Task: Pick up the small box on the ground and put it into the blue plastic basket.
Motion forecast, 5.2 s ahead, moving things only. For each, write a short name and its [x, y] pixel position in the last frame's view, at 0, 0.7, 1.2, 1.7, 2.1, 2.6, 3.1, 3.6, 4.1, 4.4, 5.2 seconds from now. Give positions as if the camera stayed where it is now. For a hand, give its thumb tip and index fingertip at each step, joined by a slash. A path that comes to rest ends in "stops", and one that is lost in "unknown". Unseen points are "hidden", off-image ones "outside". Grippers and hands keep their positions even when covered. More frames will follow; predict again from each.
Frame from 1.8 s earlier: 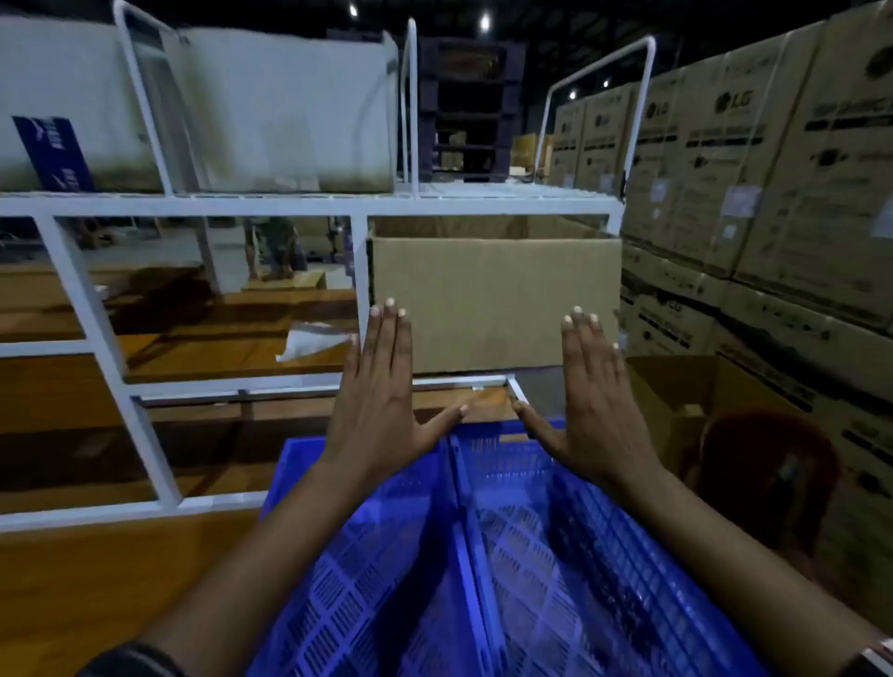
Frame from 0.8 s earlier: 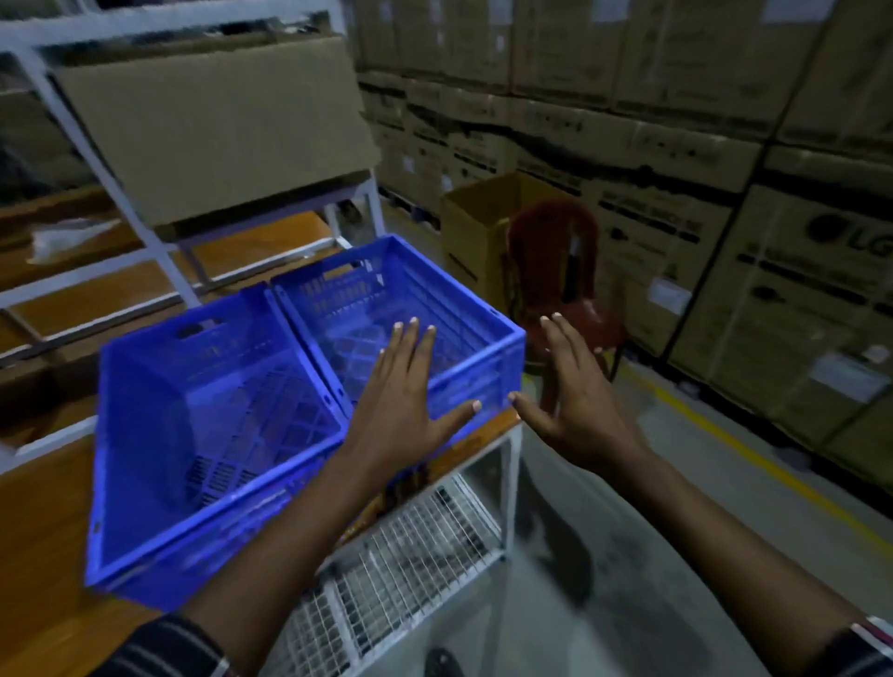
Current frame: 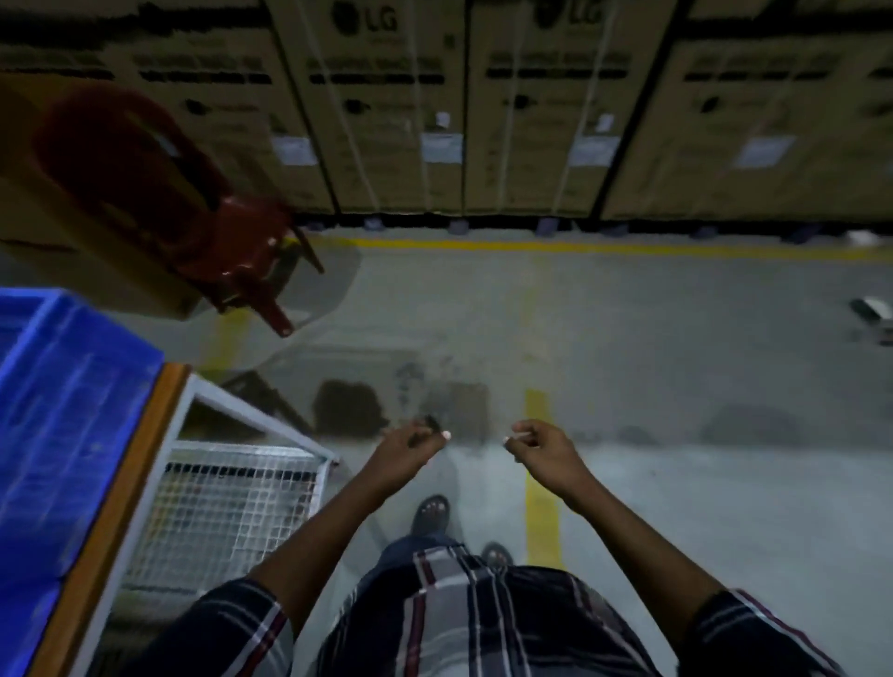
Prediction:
left hand: [448, 438]/[439, 452] [565, 428]/[552, 440] [752, 433]/[723, 439] [881, 392]/[853, 402] outside outside outside outside outside outside outside
right hand: [502, 439]/[511, 433] [612, 487]/[608, 487] [831, 517]/[813, 518] outside outside outside outside outside outside outside outside

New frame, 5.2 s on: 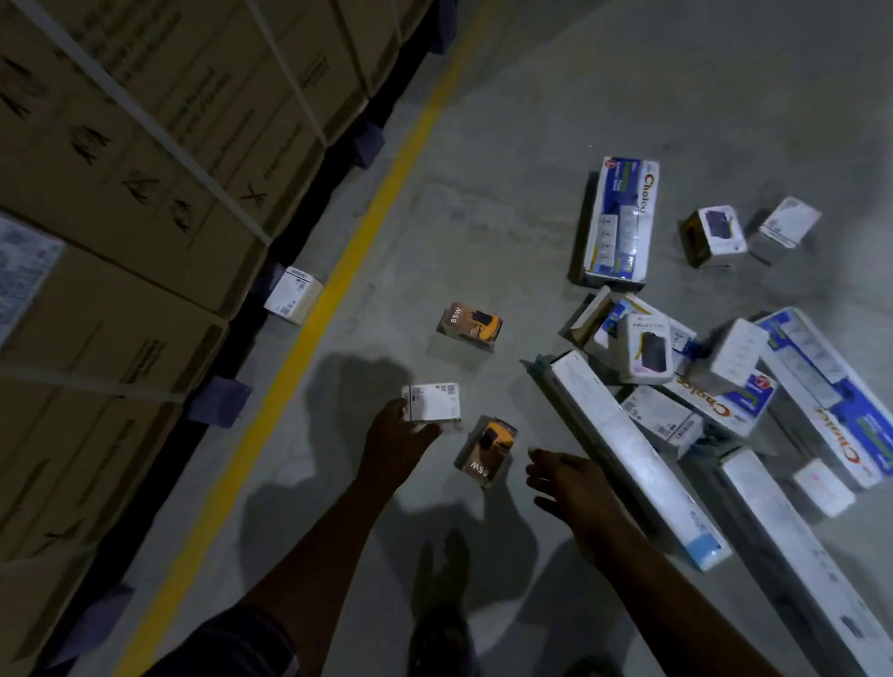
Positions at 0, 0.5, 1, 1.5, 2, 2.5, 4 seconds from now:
small white and orange power bank box: [431, 403] [443, 402] [427, 394] [455, 405] hidden hidden hidden
small white and orange power bank box: [488, 451] [488, 451] [492, 440] [561, 414] hidden hidden hidden
left hand: [440, 431]/[420, 409] [456, 423]/[424, 382] [446, 410]/[410, 409] [486, 419]/[422, 406] unknown
right hand: [530, 451]/[529, 461] [524, 441]/[521, 454] [461, 456]/[481, 462] [566, 458]/[559, 454] unknown

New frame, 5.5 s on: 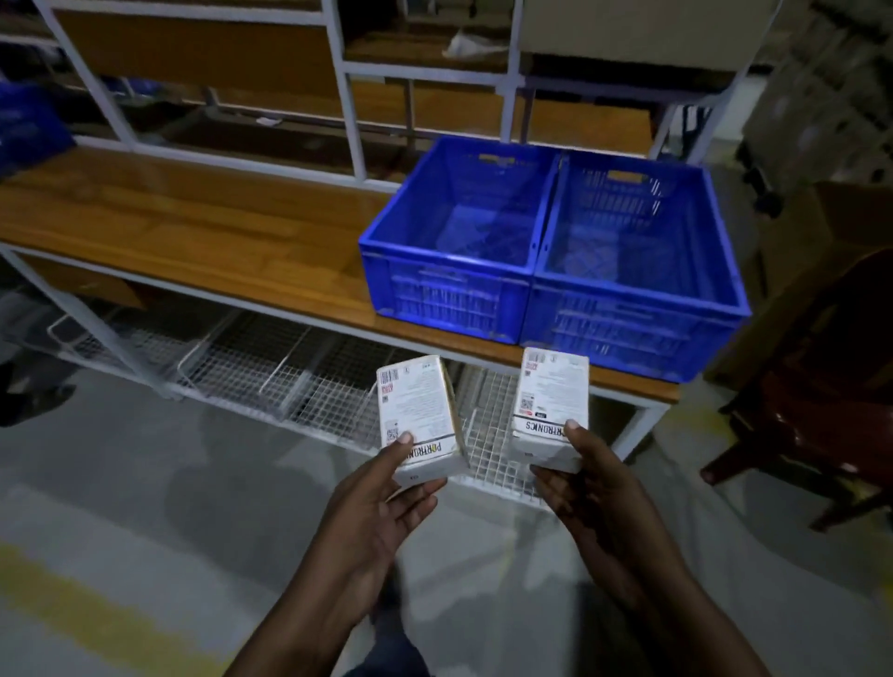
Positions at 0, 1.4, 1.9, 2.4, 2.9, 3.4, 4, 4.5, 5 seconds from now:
small white and orange power bank box: [420, 417] [439, 231] [482, 251] [472, 248] [472, 248] [472, 248] hidden hidden hidden
small white and orange power bank box: [550, 408] hidden [434, 237] [434, 237] [434, 237] [434, 237] hidden hidden hidden
left hand: [411, 449]/[423, 444] [434, 204]/[438, 211] [461, 205]/[444, 222] [446, 210]/[443, 215] [489, 225]/[493, 218] [577, 409]/[579, 400] outside outside unknown
right hand: [562, 432]/[548, 424] [466, 198]/[457, 217] [484, 222]/[487, 227] [468, 222]/[480, 234] [511, 230]/[525, 229] [597, 456]/[612, 460] outside outside unknown

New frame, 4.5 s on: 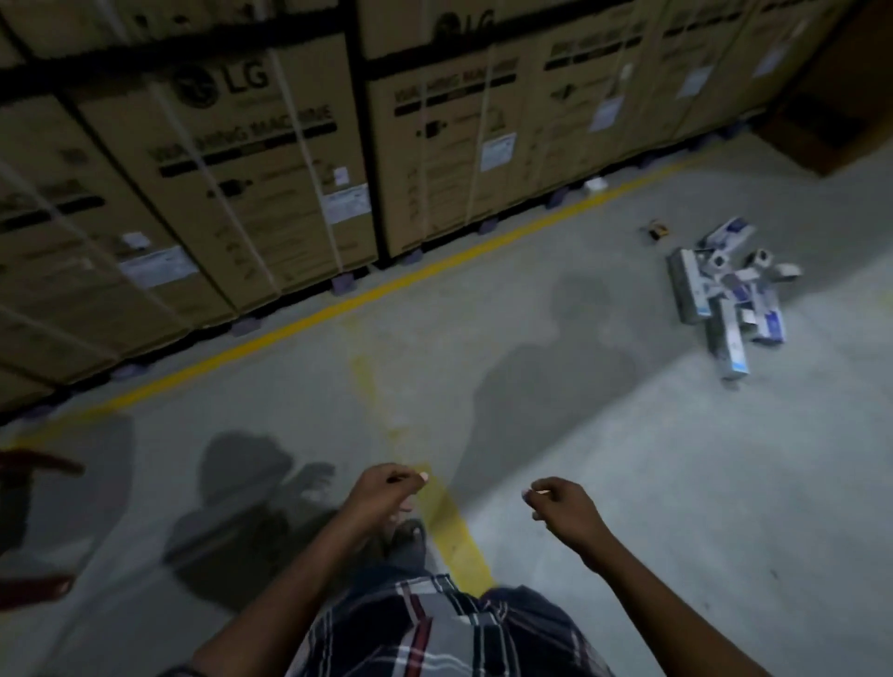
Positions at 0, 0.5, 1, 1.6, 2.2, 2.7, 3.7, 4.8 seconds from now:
small white and orange power bank box: [596, 184] [596, 184] [596, 184] [596, 184] [596, 184] [596, 184] [598, 183] [661, 173]
small white and orange power bank box: [656, 230] [656, 230] [656, 230] [656, 230] [656, 230] [656, 230] [656, 230] [675, 193]
left hand: [425, 477]/[420, 487] [540, 347]/[529, 361] [658, 247]/[644, 260] [692, 148]/[683, 159] [712, 78]/[697, 84] [674, 133]/[657, 133] [601, 190]/[582, 186] [658, 185]/[650, 178]
right hand: [523, 494]/[530, 494] [610, 387]/[603, 399] [723, 304]/[719, 312] [752, 185]/[747, 193] [770, 98]/[763, 106] [714, 136]/[712, 140] [648, 209]/[657, 209] [680, 189]/[671, 199]

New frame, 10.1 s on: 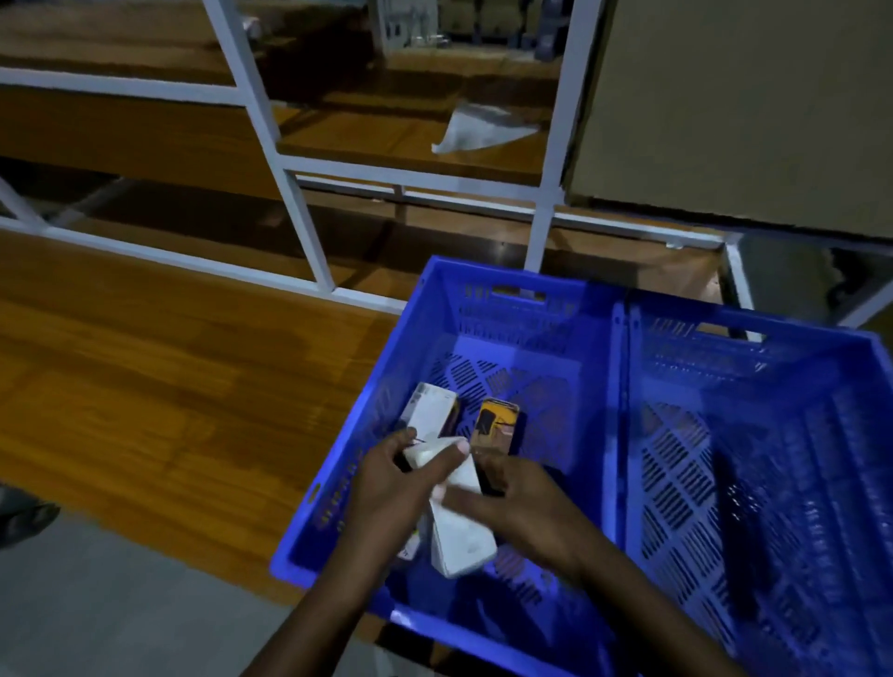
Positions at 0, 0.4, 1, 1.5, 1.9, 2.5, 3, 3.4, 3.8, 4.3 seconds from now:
small white and orange power bank box: [455, 507] [488, 539] [478, 550] [478, 550] [478, 550] hidden hidden hidden hidden hidden
left hand: [471, 446]/[433, 433] [500, 465]/[486, 499] [448, 473]/[452, 430] [546, 672]/[569, 622] outside unknown
right hand: [438, 487]/[440, 482] [479, 521]/[488, 505] [497, 530]/[527, 545] outside/[617, 657] outside unknown

